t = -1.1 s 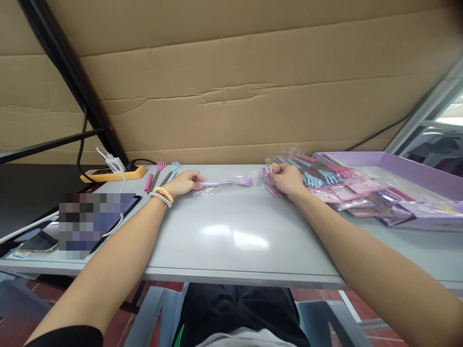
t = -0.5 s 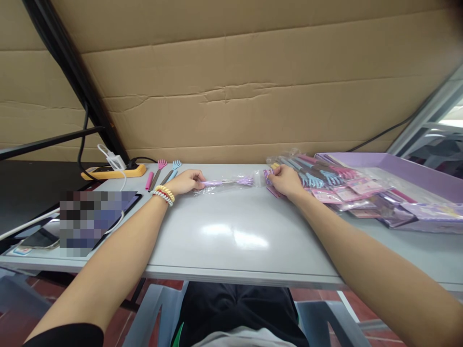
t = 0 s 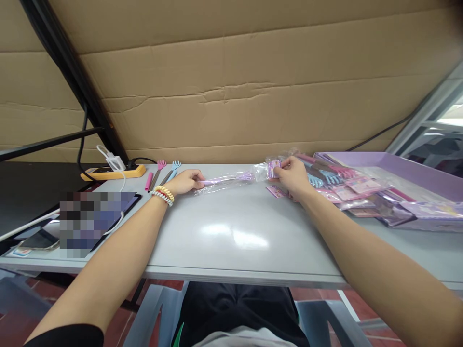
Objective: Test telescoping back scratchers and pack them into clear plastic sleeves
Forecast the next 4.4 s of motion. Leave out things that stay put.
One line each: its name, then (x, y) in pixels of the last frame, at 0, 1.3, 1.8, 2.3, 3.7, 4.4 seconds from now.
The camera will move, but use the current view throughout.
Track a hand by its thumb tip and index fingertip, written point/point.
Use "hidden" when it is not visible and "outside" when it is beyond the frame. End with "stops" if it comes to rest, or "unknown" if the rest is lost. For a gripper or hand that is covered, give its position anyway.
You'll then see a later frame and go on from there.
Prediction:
purple back scratcher in clear plastic sleeve: (231, 179) (231, 185) (231, 184) (230, 184) (267, 192) (295, 169)
left hand: (205, 187)/(202, 183) (207, 187)/(202, 184) (206, 187)/(203, 184) (206, 187)/(203, 184) (227, 200)/(227, 201) (219, 174)/(216, 172)
right hand: (274, 171)/(280, 167) (268, 179)/(266, 172) (265, 183)/(267, 175) (260, 183)/(261, 179) (232, 204)/(218, 205) (271, 156)/(258, 151)

